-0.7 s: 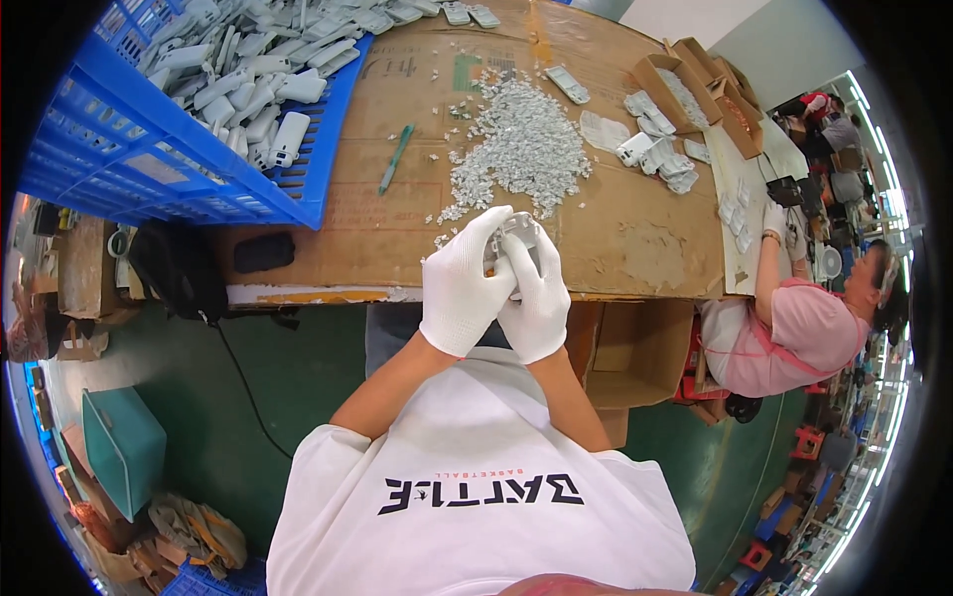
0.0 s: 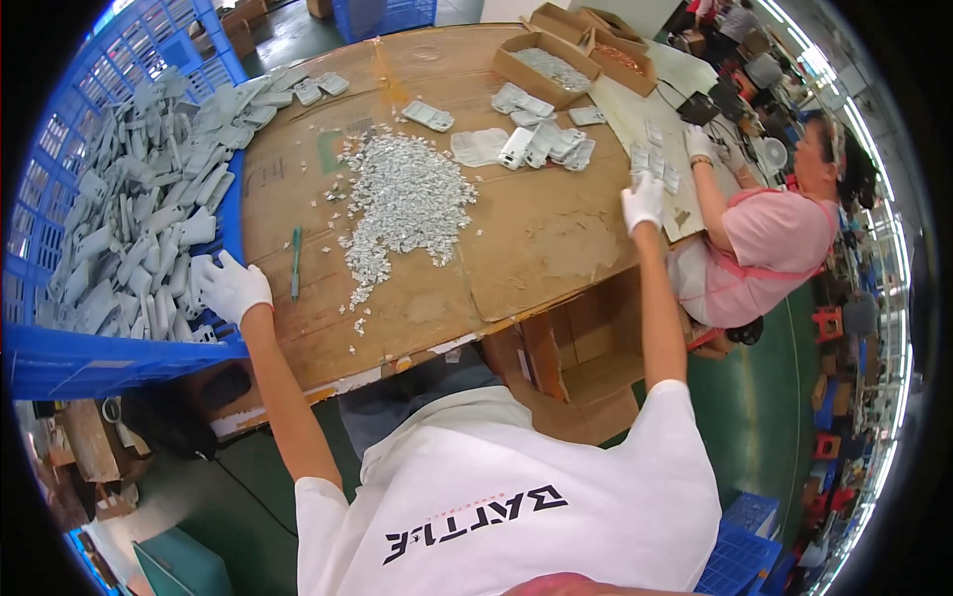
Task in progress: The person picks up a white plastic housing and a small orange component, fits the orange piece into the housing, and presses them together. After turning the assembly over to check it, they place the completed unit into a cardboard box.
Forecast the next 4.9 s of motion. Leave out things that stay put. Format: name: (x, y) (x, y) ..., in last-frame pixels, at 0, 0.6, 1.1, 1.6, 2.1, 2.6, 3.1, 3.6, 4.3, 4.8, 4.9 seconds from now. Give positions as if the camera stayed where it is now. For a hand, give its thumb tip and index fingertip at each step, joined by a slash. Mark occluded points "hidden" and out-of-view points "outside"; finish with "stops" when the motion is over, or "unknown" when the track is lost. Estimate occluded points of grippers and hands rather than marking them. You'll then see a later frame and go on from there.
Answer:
white plastic housing: hidden hidden hidden (285, 233) (377, 294) (386, 299) (396, 308) (409, 327) (419, 324) (425, 328) (426, 328)
left hand: (241, 264)/(219, 251) (233, 257)/(223, 255) (224, 251)/(217, 249) (278, 239)/(275, 241) (384, 327)/(388, 307) (394, 313)/(356, 279) (391, 311)/(383, 289) (402, 321)/(401, 306) (399, 307)/(396, 299) (411, 323)/(410, 309) (411, 323)/(410, 313)
right hand: (623, 191)/(635, 179) (480, 231)/(488, 224) (504, 230)/(501, 220) (512, 229)/(506, 223) (400, 306)/(393, 295) (411, 302)/(397, 288) (415, 303)/(397, 280) (422, 318)/(410, 302) (420, 352)/(418, 290) (427, 348)/(438, 284) (428, 350)/(438, 287)

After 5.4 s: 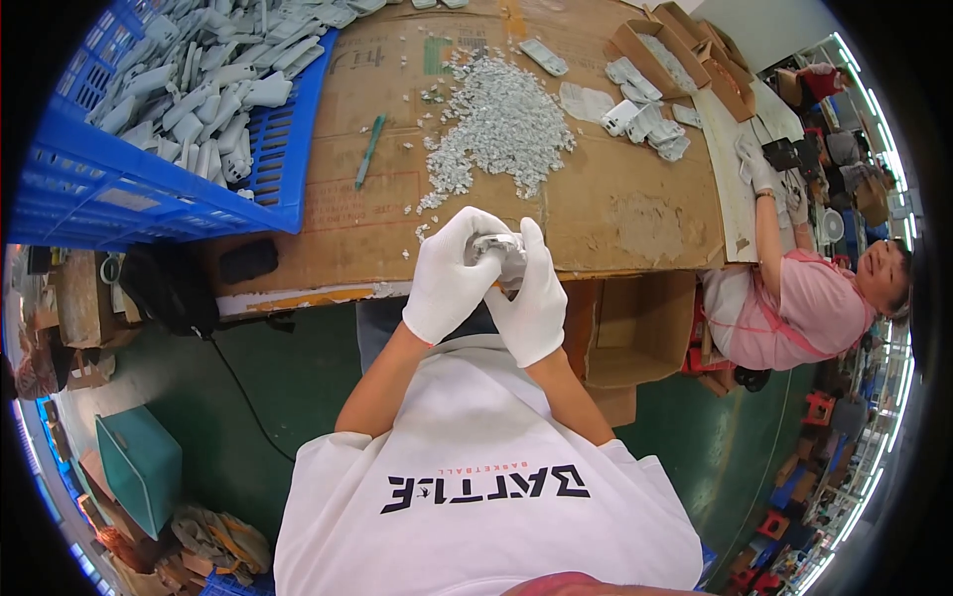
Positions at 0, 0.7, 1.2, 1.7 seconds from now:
white plastic housing: (500, 255) (504, 229) (741, 237) hidden
left hand: (492, 254)/(502, 237) (496, 227)/(491, 196) (308, 127)/(273, 112) (316, 93)/(278, 70)
right hand: (490, 281)/(530, 221) (516, 267)/(531, 246) (723, 210)/(735, 214) (568, 179)/(569, 166)

